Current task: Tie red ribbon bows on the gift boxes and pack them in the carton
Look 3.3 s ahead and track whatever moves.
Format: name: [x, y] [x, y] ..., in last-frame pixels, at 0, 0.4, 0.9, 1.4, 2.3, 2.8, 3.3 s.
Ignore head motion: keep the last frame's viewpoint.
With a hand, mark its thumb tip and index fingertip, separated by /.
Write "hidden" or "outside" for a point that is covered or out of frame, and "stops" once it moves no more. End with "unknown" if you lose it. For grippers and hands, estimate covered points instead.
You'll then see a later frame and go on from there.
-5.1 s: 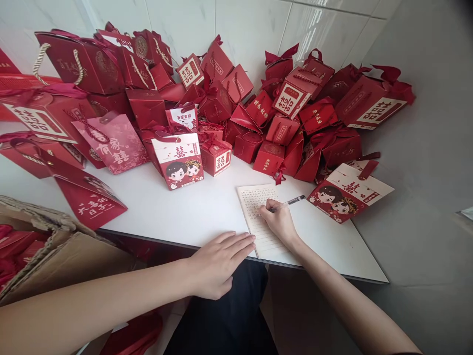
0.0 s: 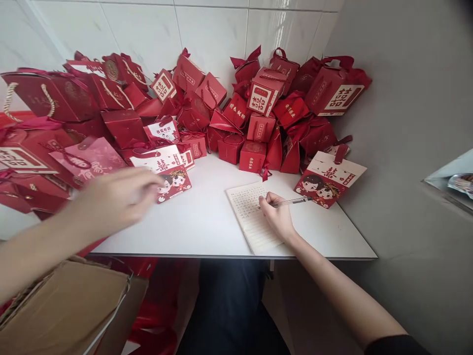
red and white cartoon couple gift box: [166, 173] [166, 173] [166, 173] [166, 173] [160, 186] [201, 147] [204, 166]
left hand: [166, 187]/[171, 183] [248, 198]/[246, 196] [248, 202]/[246, 196] [249, 203]/[246, 197] [177, 162]/[162, 164] [184, 127]/[178, 122] [156, 185]/[143, 169]

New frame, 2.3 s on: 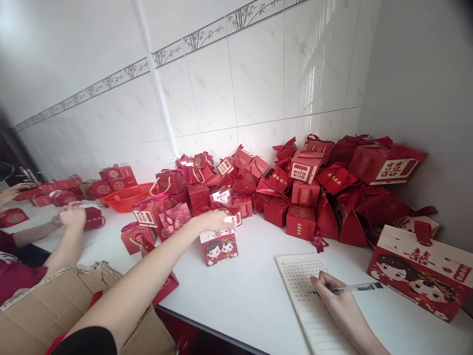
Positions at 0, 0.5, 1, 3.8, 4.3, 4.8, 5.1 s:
black and clear pen: [349, 288] [349, 289] [349, 290] hidden hidden [364, 284] [355, 278]
red and white cartoon couple gift box: [219, 244] [254, 211] [256, 225] stops
red box with round gold emblem: hidden [214, 236] [216, 234] hidden hidden [207, 219] [207, 219]
left hand: [235, 224]/[225, 226] [243, 197]/[238, 193] [215, 242]/[208, 227] unknown

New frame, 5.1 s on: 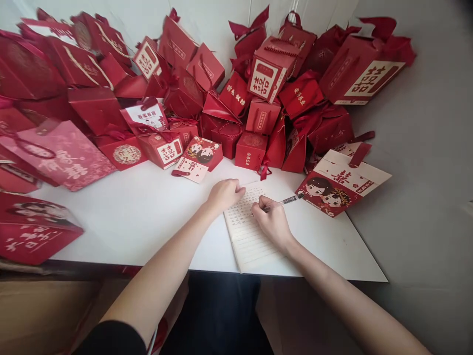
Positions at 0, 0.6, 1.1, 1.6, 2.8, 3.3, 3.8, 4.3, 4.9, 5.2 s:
black and clear pen: [283, 202] [278, 200] [286, 199] [288, 198] [284, 212] [244, 213] [248, 261] stops
red gift box with ribbon bow: hidden hidden hidden hidden [88, 190] [144, 241] [129, 260] [137, 254] [135, 256] [136, 252]
left hand: [243, 187]/[238, 194] [242, 188]/[237, 194] [242, 188]/[237, 195] [186, 160]/[178, 152] [77, 241]/outside [135, 298]/[118, 242] [105, 275]/[94, 300] [76, 245]/[97, 261] [94, 254]/[88, 267] [60, 260]/[55, 274]
right hand: [255, 203]/[264, 213] [254, 208]/[265, 215] [259, 207]/[271, 214] [260, 192]/[267, 206] [252, 200]/[253, 210] [253, 201]/[245, 185] [152, 189]/[161, 203] [149, 201]/[156, 203] [152, 207]/[160, 198] [169, 199]/[176, 190]

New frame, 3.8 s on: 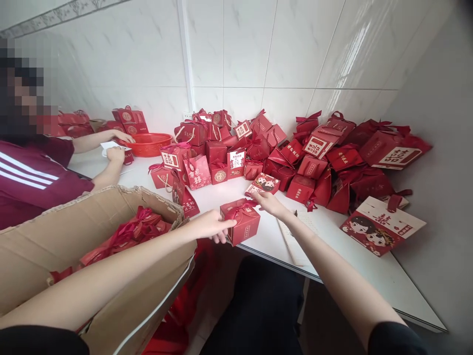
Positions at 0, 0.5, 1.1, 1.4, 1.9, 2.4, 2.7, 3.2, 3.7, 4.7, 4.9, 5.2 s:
red gift box with ribbon bow: [240, 222] [240, 222] [239, 223] [240, 221] [248, 218] [250, 219] [249, 219] [244, 220] [240, 227] stops
left hand: [240, 220]/[226, 233] [226, 205]/[225, 218] [228, 213]/[220, 220] [214, 211]/[208, 218] [189, 190]/[181, 195] [256, 139]/[261, 144] [224, 154]/[227, 154] [241, 212]/[239, 205] [231, 220]/[220, 226] [233, 219]/[229, 217] [229, 213]/[231, 211] [231, 207]/[232, 210]
right hand: [251, 192]/[250, 201] [248, 198]/[251, 200] [252, 200]/[253, 197] [261, 198]/[262, 195] [311, 180]/[318, 180] [267, 134]/[272, 131] [294, 167]/[292, 171] [246, 221]/[262, 225] [255, 219]/[262, 228] [258, 209]/[258, 215] [246, 206]/[244, 212] [245, 207]/[238, 208]

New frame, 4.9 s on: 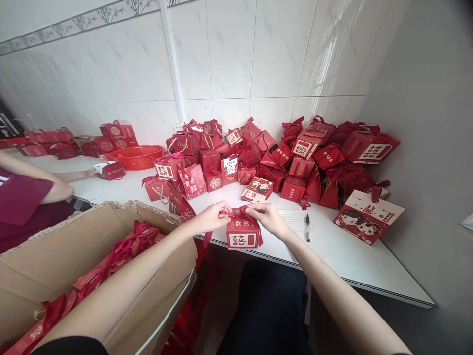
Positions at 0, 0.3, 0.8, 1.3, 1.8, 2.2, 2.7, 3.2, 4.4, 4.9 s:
left hand: [228, 219]/[230, 217] [230, 212]/[231, 216] [241, 202]/[243, 208] [234, 213]/[238, 214] [242, 213]/[244, 217] [238, 214]/[244, 211] [238, 212]/[244, 208] [230, 208]/[230, 218] [237, 211]/[230, 220] [234, 220]/[237, 212]
right hand: [245, 210]/[244, 216] [244, 211]/[237, 212] [243, 214]/[241, 216] [241, 211]/[248, 207] [241, 209]/[244, 210] [241, 209]/[244, 211] [243, 216]/[243, 218] [248, 216]/[248, 218] [245, 227]/[246, 231] [243, 235]/[248, 232]

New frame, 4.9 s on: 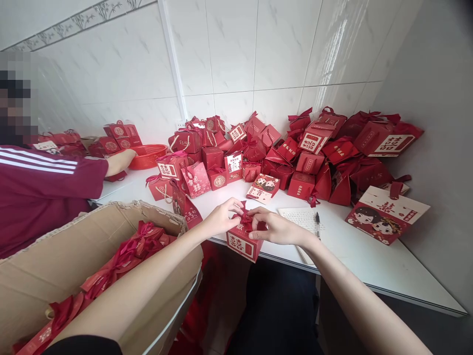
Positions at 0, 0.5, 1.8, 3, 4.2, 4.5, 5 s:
red gift box with ribbon bow: [245, 237] [245, 236] [248, 235] [252, 224] stops
left hand: [239, 220]/[243, 212] [241, 216]/[237, 219] [252, 230]/[246, 210] [247, 216]/[244, 203] [243, 205]/[239, 211] [244, 206]/[239, 215] [237, 210]/[235, 218]
right hand: [249, 237]/[254, 233] [252, 227]/[251, 231] [261, 235]/[269, 248] [260, 239]/[264, 251] [265, 211]/[270, 221] [263, 214]/[269, 223] [266, 211]/[267, 221]

